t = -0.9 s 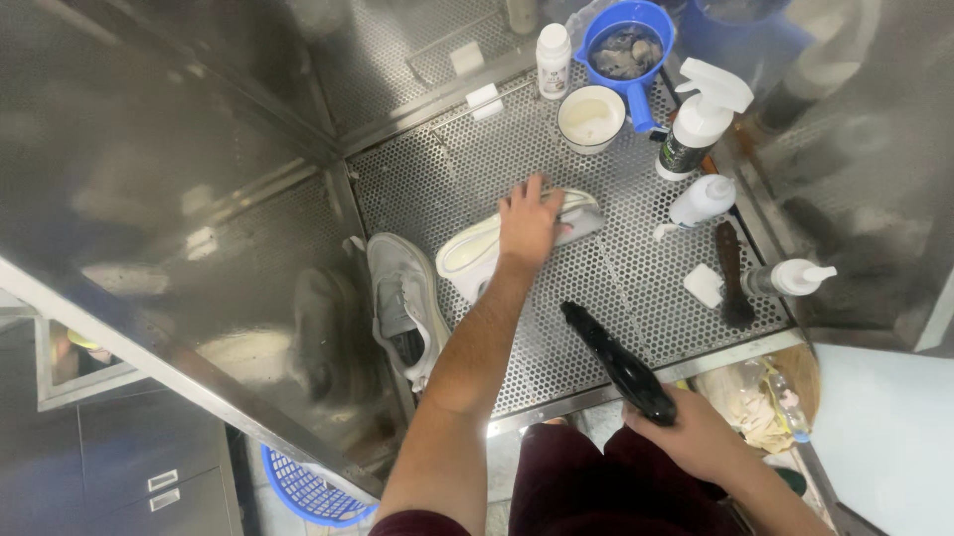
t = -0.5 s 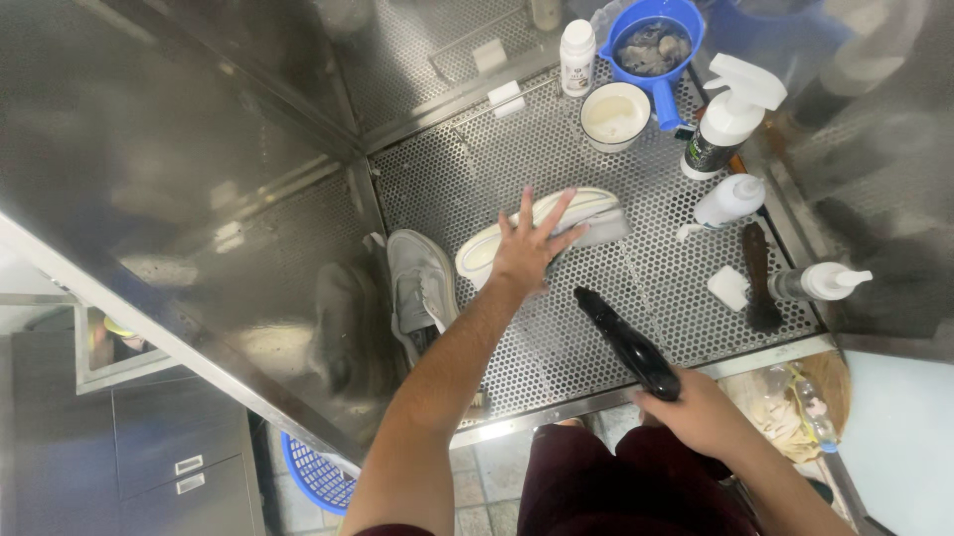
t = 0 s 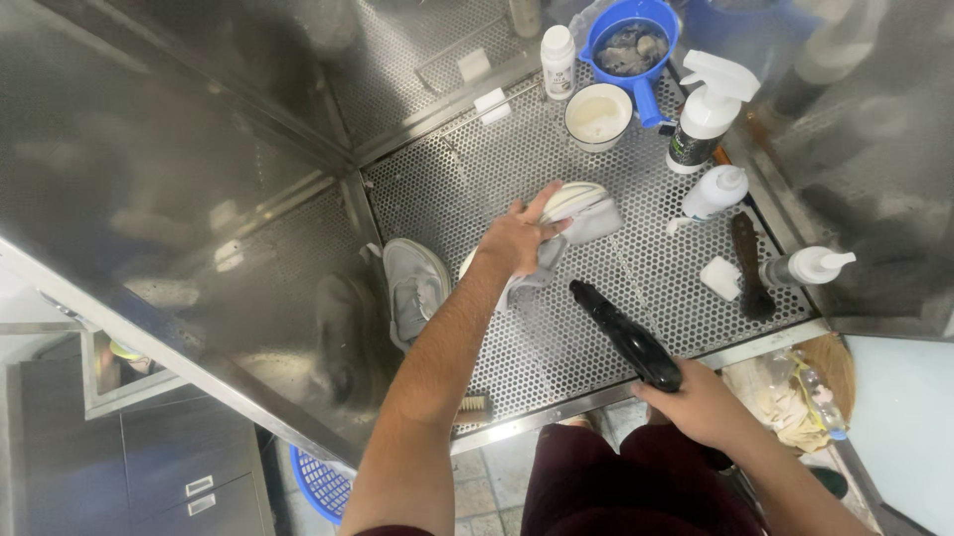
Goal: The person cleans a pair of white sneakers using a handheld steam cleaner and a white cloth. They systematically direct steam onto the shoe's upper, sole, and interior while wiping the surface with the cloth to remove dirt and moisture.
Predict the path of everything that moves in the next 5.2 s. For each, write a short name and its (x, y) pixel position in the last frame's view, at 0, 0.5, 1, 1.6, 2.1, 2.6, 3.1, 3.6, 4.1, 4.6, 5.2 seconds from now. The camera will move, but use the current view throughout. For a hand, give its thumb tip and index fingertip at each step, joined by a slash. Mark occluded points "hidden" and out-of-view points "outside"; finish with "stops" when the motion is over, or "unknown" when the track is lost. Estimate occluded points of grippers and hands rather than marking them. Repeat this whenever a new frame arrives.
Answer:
white sneaker: (543, 241) (543, 240) (542, 240) (543, 240) (542, 238) (545, 233) (545, 264) (540, 276) (550, 266) (548, 271) (520, 232)
black steam cleaner gun: (635, 342) (622, 337) (621, 333) (620, 337) (626, 330) (677, 360) (699, 358) (702, 352) (706, 354) (701, 345) (690, 343)
left hand: (529, 257)/(570, 225) (523, 255)/(573, 226) (524, 261)/(572, 227) (521, 260)/(573, 227) (531, 269)/(572, 227) (514, 253)/(563, 212) (521, 269)/(523, 215) (530, 279)/(485, 238) (554, 243)/(551, 219) (553, 257)/(563, 226) (528, 264)/(525, 242)
right hand: (637, 388)/(655, 394) (622, 381)/(638, 387) (623, 378)/(635, 381) (619, 379)/(633, 390) (621, 373)/(639, 384) (672, 411)/(682, 409) (698, 406)/(714, 409) (697, 394)/(712, 400) (704, 401)/(715, 401) (701, 393)/(714, 392) (691, 394)/(702, 391)

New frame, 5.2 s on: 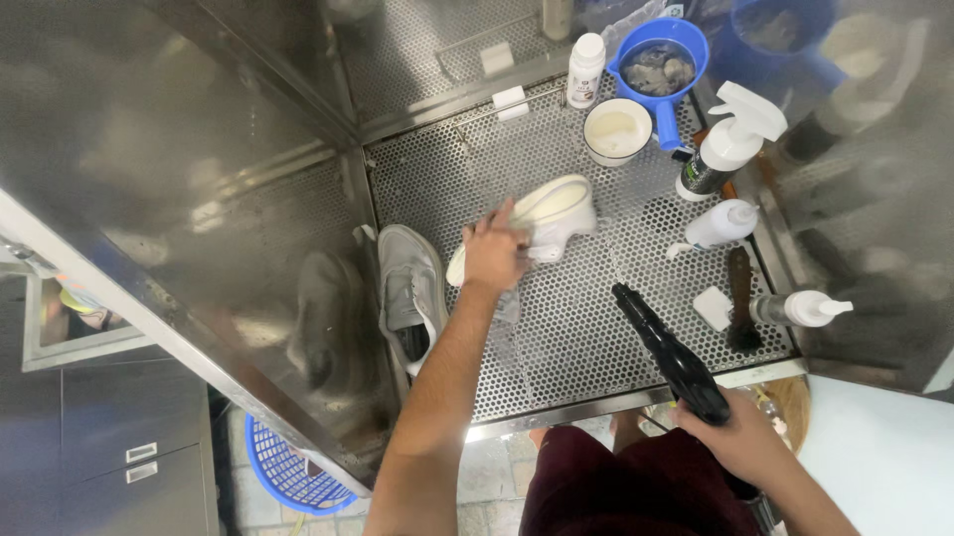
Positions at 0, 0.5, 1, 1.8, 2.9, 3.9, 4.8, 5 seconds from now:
white sneaker: (525, 231) (524, 227) (523, 229) (528, 232) (534, 291) (536, 293) (563, 314) (559, 318)
black steam cleaner gun: (680, 363) (632, 336) (620, 318) (679, 345) (709, 379) (676, 224) stops
left hand: (529, 264)/(528, 241) (525, 249)/(519, 235) (522, 248)/(509, 239) (518, 243)/(509, 233) (525, 295)/(504, 290) (550, 331)/(529, 317) (544, 332)/(531, 322) (512, 379)/(493, 370)
right hand: (674, 413)/(684, 411) (626, 381)/(647, 395) (611, 359)/(635, 378) (671, 393)/(680, 396) (689, 414)/(712, 419) (595, 287)/(578, 251) (595, 333)/(584, 320) (615, 330)/(597, 299)

